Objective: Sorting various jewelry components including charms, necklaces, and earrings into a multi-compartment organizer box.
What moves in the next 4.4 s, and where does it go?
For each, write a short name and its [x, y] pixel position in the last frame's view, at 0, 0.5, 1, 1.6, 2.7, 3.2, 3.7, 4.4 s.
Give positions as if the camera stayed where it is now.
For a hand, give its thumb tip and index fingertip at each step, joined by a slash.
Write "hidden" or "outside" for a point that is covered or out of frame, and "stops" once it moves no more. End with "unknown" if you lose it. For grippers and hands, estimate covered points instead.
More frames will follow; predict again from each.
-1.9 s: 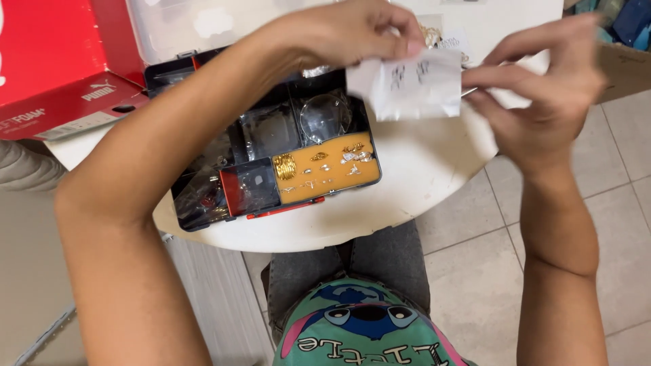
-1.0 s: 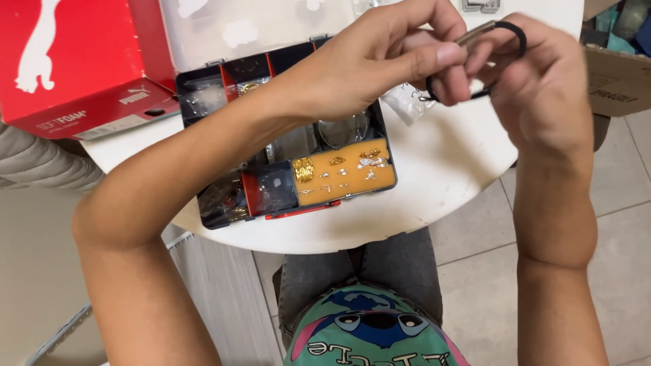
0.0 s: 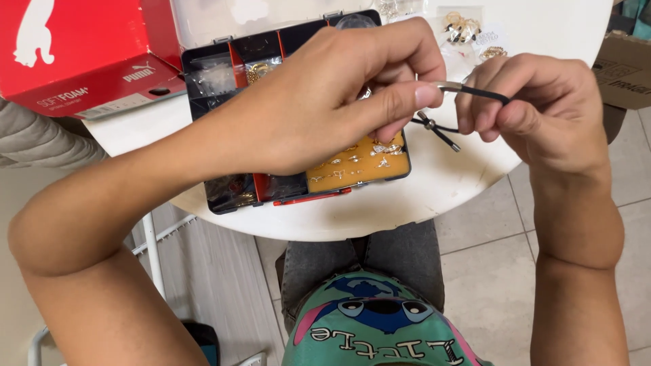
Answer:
black cord bracelet with metal bar: [460, 107] [487, 95] [451, 87] [455, 60] [476, 30] [514, 53] [525, 104] [483, 92]
left hand: [435, 92]/[422, 104] [435, 112]/[452, 108] [406, 83]/[400, 73] [459, 72]/[463, 46] outside [438, 62]/[427, 42] [498, 156]/[525, 105] [489, 103]/[463, 101]
right hand: [499, 113]/[481, 119] [562, 67]/[536, 88] [504, 69]/[489, 88] [513, 52]/[493, 40] unknown

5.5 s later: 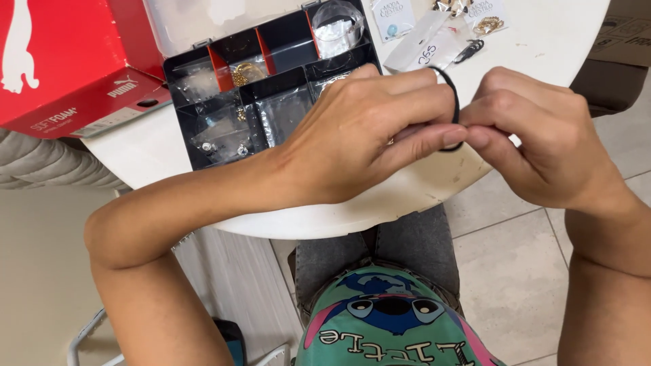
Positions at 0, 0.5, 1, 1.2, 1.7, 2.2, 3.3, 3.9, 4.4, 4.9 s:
small plastic bag with white handwritten label: [427, 51] [427, 51] [427, 51] [427, 51] [427, 51] [427, 51] [465, 7] [436, 38] [412, 20] [423, 19]
black cord bracelet with metal bar: [448, 107] [422, 117] [441, 93] [438, 107] [422, 102] [457, 105] [552, 1] outside outside outside
left hand: [459, 133]/[429, 139] [414, 112]/[388, 129] [442, 99]/[421, 116] [416, 113]/[393, 122] [408, 109]/[384, 126] [478, 107]/[459, 105] outside [401, 15]/[413, 19] [413, 49]/[415, 24] [415, 22]/[384, 9]
right hand: [466, 130]/[466, 129] [471, 115]/[473, 127] [434, 116]/[447, 103] [435, 124]/[449, 113] [451, 111]/[461, 110] [478, 92]/[497, 89] [546, 11]/[539, 11] [459, 7]/[485, 11] [488, 21]/[446, 7] outside/[495, 3]

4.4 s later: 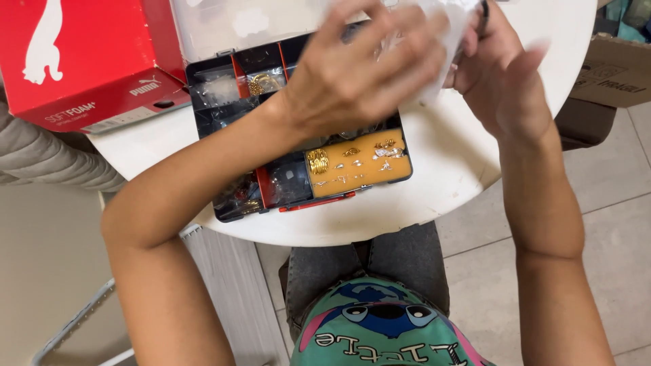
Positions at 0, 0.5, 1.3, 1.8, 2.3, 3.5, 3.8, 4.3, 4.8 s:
small plastic bag with white handwritten label: [437, 41] [443, 42] [407, 46] [408, 47] [409, 50] [399, 48] [395, 59] [422, 29] [415, 51]
black cord bracelet with metal bar: [484, 14] [522, 13] [502, 27] [494, 29] hidden hidden hidden hidden outside
left hand: [436, 66]/[438, 45] [437, 43]/[412, 30] [393, 28]/[404, 14] [420, 54]/outside [407, 57]/outside [423, 51]/[383, 37] [432, 42]/[429, 10] [417, 44]/[400, 40] [393, 45]/[397, 67]
right hand: [502, 48]/[459, 34] [452, 26]/[502, 35] [491, 49]/[503, 33] outside outside outside [410, 50]/outside [448, 7]/outside outside

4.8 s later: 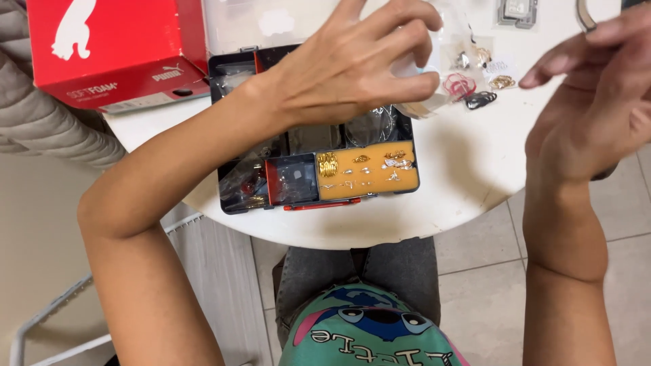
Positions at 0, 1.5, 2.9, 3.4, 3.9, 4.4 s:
small plastic bag with white handwritten label: [439, 66] [420, 47] [438, 53] [426, 90] [430, 191] [460, 47]
black cord bracelet with metal bar: [587, 14] hidden hidden hidden [432, 181] [460, 40]
left hand: [420, 58]/[422, 79] [411, 77]/[397, 83] [401, 8]/outside [427, 80]/[431, 60] [400, 242]/[408, 230] [351, 242]/[350, 235]
right hand: [626, 35]/[601, 32] [460, 27]/[480, 34] [426, 74]/[434, 40] [482, 77]/[453, 52] [475, 223]/[471, 224] [461, 80]/[470, 63]

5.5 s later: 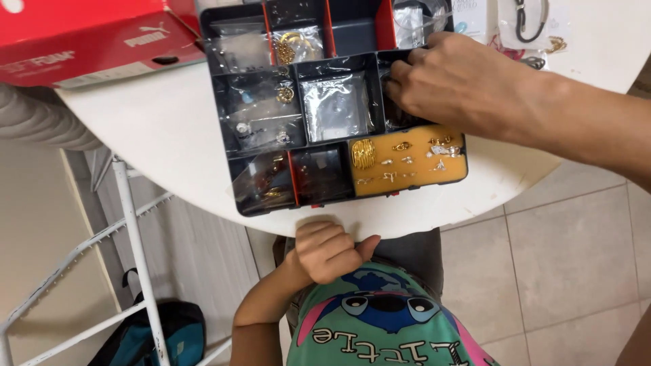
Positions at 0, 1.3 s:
silver bangle in clear bag: [407, 100] [487, 82]
left hand: [377, 238]/[344, 258] [471, 67]/[467, 49]
right hand: [425, 90]/[418, 86] [555, 93]/[527, 49]

